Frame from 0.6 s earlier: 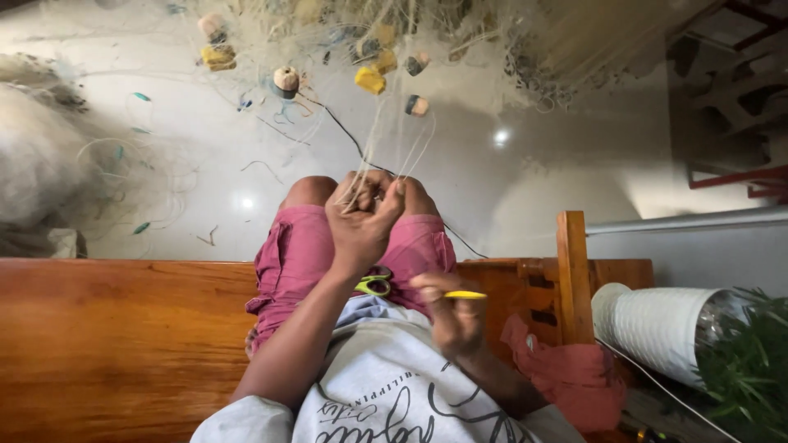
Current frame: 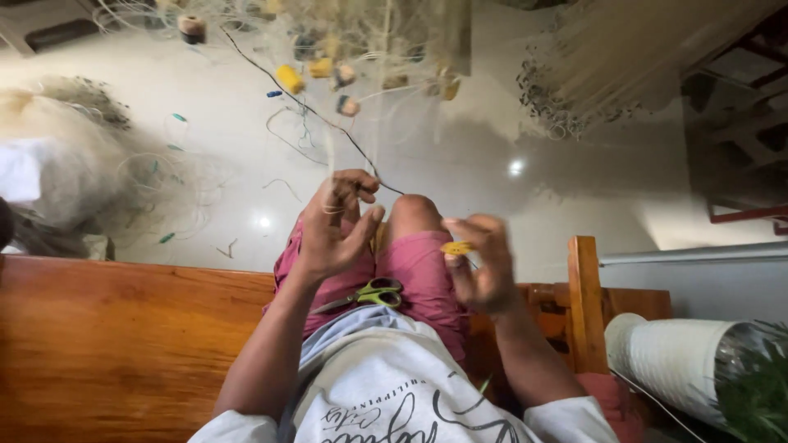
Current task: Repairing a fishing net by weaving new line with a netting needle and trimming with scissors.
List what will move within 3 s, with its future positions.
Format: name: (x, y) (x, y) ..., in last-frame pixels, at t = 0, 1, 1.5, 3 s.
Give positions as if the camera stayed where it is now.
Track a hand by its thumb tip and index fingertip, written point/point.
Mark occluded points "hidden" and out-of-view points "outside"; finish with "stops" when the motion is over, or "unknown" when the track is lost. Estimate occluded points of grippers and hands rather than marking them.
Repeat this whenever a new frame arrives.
yellow netting needle: (457, 249) (266, 226) (277, 234) (354, 235)
green-handled scissors: (364, 295) (362, 294) (370, 285) (461, 197)
translucent fishing net with floats: (357, 68) (251, 44) (271, 65) (364, 77)
left hand: (383, 206)/(365, 204) (235, 200)/(250, 198) (252, 207)/(264, 207) (353, 207)/(361, 215)
right hand: (453, 248)/(453, 220) (399, 293)/(380, 279) (395, 288)/(380, 268) (488, 196)/(477, 173)

